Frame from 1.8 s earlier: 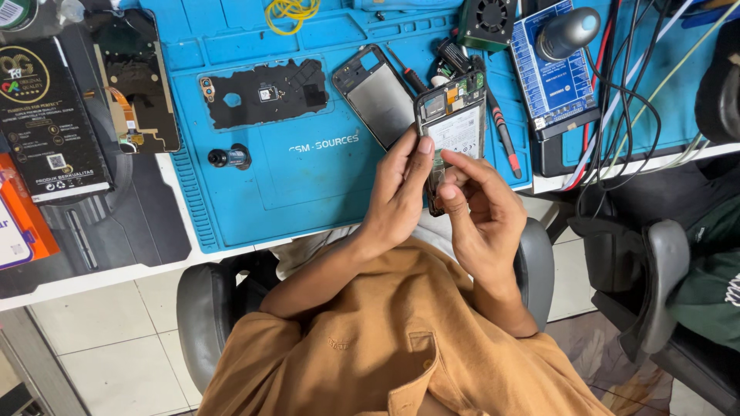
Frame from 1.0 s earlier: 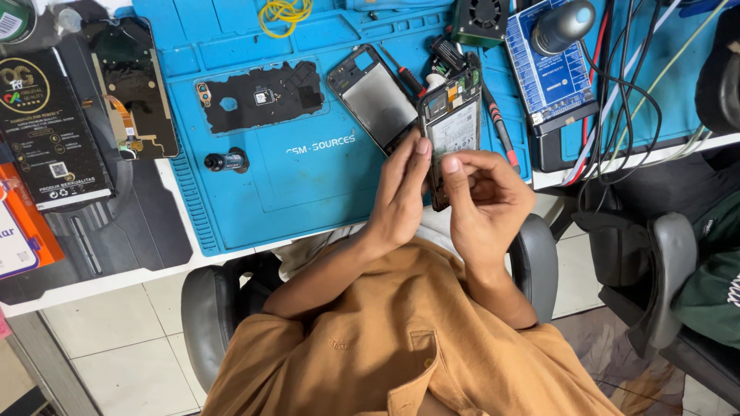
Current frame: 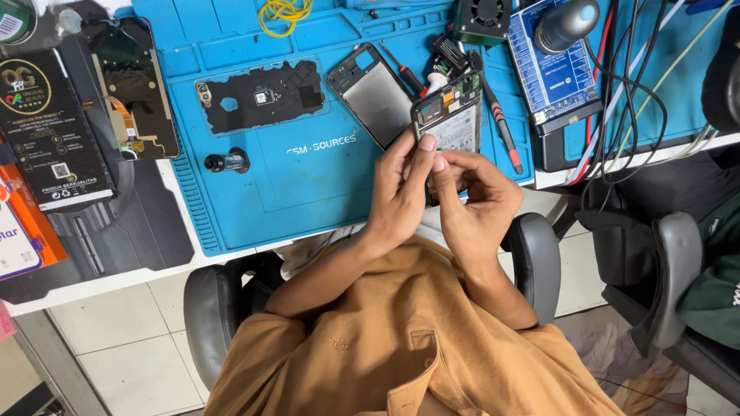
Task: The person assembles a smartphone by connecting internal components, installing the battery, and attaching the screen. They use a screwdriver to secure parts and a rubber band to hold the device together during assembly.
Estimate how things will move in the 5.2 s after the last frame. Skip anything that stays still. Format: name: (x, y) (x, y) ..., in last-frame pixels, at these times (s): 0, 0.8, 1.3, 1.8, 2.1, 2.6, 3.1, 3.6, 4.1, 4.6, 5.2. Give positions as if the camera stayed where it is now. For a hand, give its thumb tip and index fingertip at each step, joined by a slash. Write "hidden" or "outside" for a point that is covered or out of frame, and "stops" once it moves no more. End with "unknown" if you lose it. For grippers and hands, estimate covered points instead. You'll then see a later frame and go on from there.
opened smartphone body with white battery and screen: (451, 136) (438, 135) (440, 134) (441, 137) (437, 137) (443, 136) (443, 133) (417, 134) (397, 146) (396, 143) (409, 155)
left hand: (429, 140)/(442, 141) (417, 133)/(433, 132) (420, 135)/(435, 136) (422, 137)/(438, 125) (414, 136)/(432, 114) (433, 148)/(429, 96) (438, 172)/(426, 103) (405, 162)/(373, 74) (367, 135)/(357, 113) (365, 120)/(364, 110) (373, 120)/(367, 126)
right hand: (435, 161)/(438, 155) (429, 179)/(448, 153) (426, 178)/(450, 162) (425, 177)/(454, 172) (424, 174)/(477, 162) (453, 150)/(478, 102) (456, 141)/(474, 105) (431, 140)/(448, 102) (430, 123)/(430, 126) (423, 139)/(422, 106) (439, 119)/(446, 131)

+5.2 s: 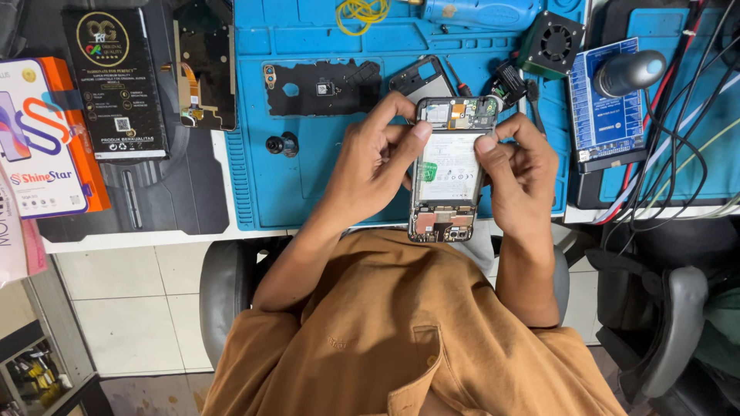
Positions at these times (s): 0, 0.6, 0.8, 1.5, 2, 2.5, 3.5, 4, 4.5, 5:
opened smartphone body with white battery and screen: (450, 169) (473, 182) (472, 182) (429, 143) (311, 217) (369, 185) (340, 165) (340, 167) (347, 155) (348, 159)
black phone housing frame with silver plate: (424, 83) (424, 83) (424, 83) (424, 83) (424, 83) (424, 83) (435, 133) (486, 111) (485, 106) (434, 145)
left hand: (427, 129)/(418, 133) (442, 180)/(447, 148) (447, 193)/(450, 159) (367, 165)/(387, 139) (297, 278)/(265, 151) (326, 183)/(390, 129) (358, 157)/(328, 125) (369, 181)/(305, 121) (371, 177)/(325, 125) (373, 183)/(326, 142)
right hand: (484, 140)/(488, 152) (475, 137)/(453, 141) (470, 136)/(451, 142) (469, 155)/(457, 138) (376, 237)/(373, 226) (474, 149)/(480, 141) (472, 170)/(490, 138) (530, 156)/(554, 137) (538, 151)/(557, 132) (510, 184)/(494, 159)

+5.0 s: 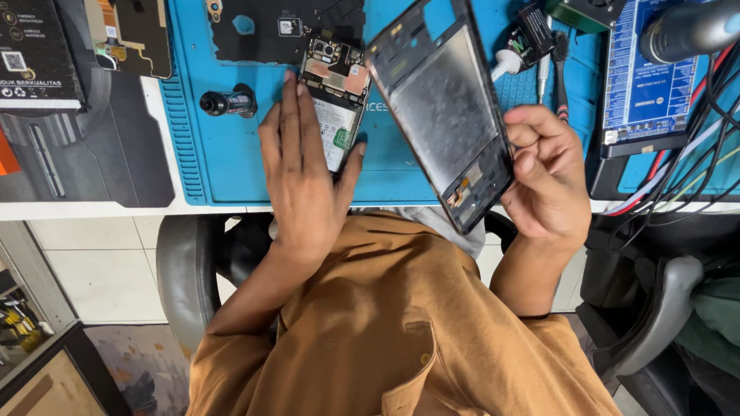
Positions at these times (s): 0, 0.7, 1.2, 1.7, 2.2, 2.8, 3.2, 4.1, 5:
opened smartphone body with white battery and screen: (330, 112) (313, 111) stops
black phone housing frame with silver plate: (443, 113) hidden (328, 131) (363, 176) (408, 214) (378, 191) (374, 208) (367, 202) (360, 212)
tiny metal phone side button: hidden hidden hidden hidden hidden (499, 138) (486, 148) (498, 172) (474, 136)
left hand: (360, 144)/(300, 89) (404, 244)/(333, 70) (412, 219)/(253, 69) (360, 254)/(313, 172) (303, 285)/(385, 229) (450, 265)/(301, 135) (445, 288)/(297, 144) (448, 295)/(295, 143) (481, 266)/(307, 162)
right hand: (528, 158)/(512, 124) (529, 181)/(492, 149) (491, 161)/(501, 151) (453, 175)/(461, 162) (486, 159)/(492, 152) (525, 150)/(574, 135) (501, 152)/(529, 134) (518, 146)/(576, 142) (499, 147)/(536, 136)

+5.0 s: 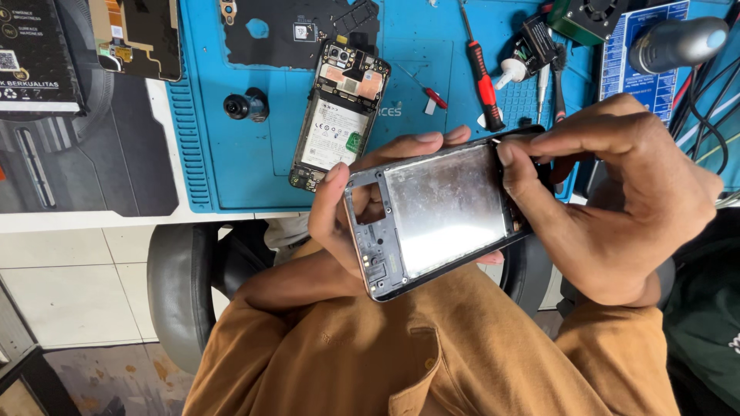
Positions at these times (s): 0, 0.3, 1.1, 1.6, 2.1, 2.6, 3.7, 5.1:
black phone housing frame with silver plate: (451, 211) (452, 214) (425, 194) (424, 195) (426, 196) (433, 196) (442, 204) (443, 199)
tiny metal phone side button: (495, 141) (493, 138) (577, 126) (553, 129) (529, 132) (505, 135) (487, 147) (492, 157)
left hand: (501, 265)/(340, 166) (492, 273)/(346, 179) (465, 259)/(307, 141) (463, 260)/(311, 144) (461, 262)/(313, 141) (465, 265)/(319, 136) (481, 268)/(350, 137) (471, 274)/(359, 125)
right hand: (519, 151)/(556, 141) (514, 145)/(549, 139) (587, 120)/(578, 122) (587, 174)/(578, 170) (546, 174)/(554, 163) (508, 145)/(525, 139) (506, 154)/(504, 140) (505, 160)/(518, 142)

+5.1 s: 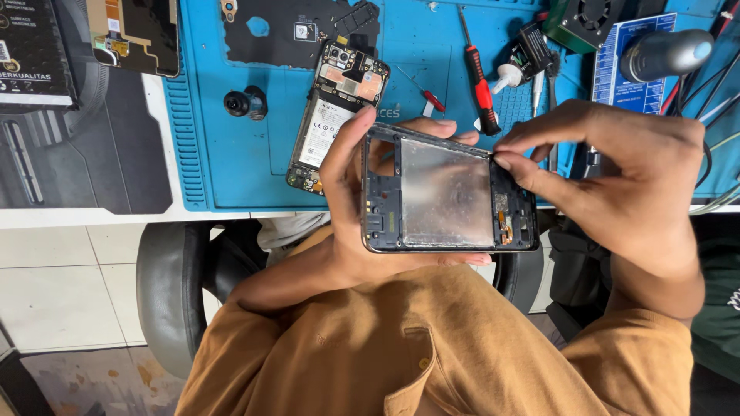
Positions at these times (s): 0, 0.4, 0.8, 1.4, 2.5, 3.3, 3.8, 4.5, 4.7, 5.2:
opened smartphone body with white battery and screen: (336, 118) (336, 118) (336, 118) (336, 118) (355, 125) (362, 127) (373, 136) (368, 114) (366, 112) (367, 106)
black phone housing frame with silver plate: (446, 193) (450, 192) (442, 186) (438, 189) (494, 116) (508, 119) (500, 124) (501, 108) (497, 106) (493, 104)
left hand: (472, 268)/(366, 119) (477, 270)/(374, 111) (469, 256)/(363, 97) (465, 260)/(365, 91) (383, 170)/(319, 90) (364, 137)/(331, 87) (368, 144)/(355, 81) (360, 131)/(348, 59) (359, 128)/(349, 61) (362, 132)/(349, 53)
right hand: (504, 156)/(516, 138) (507, 157)/(521, 137) (512, 156)/(523, 143) (542, 145)/(527, 132) (559, 148)/(487, 125) (579, 146)/(492, 123) (590, 142)/(519, 103) (591, 133)/(531, 100) (587, 130)/(527, 99) (584, 127)/(525, 99)

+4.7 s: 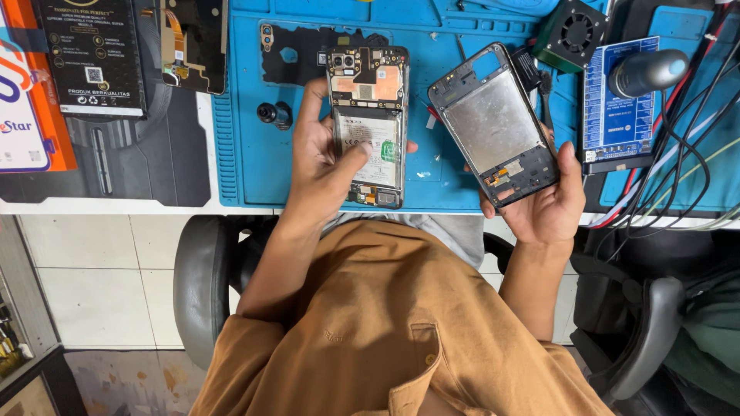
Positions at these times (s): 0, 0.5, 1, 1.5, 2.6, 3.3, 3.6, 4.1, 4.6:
opened smartphone body with white battery and screen: (369, 127) (370, 123) (369, 122) (369, 119) (441, 155) (458, 188) (369, 108) (363, 120) (338, 114)
black phone housing frame with silver plate: (493, 126) (489, 123) (487, 126) (487, 125) (476, 191) (423, 167) (431, 177) (451, 182) (427, 159)
left hand: (364, 141)/(356, 86) (368, 145)/(357, 80) (367, 148)/(360, 75) (364, 147)/(358, 75) (426, 212)/(438, 101) (444, 233)/(474, 143) (350, 173)/(370, 67) (385, 225)/(396, 102) (362, 213)/(356, 67)
right hand: (575, 146)/(520, 120) (572, 144)/(518, 119) (572, 145)/(515, 121) (573, 145)/(512, 121) (525, 153)/(471, 147) (510, 143)/(442, 138) (517, 146)/(442, 143) (554, 132)/(467, 139) (490, 155)/(492, 130)

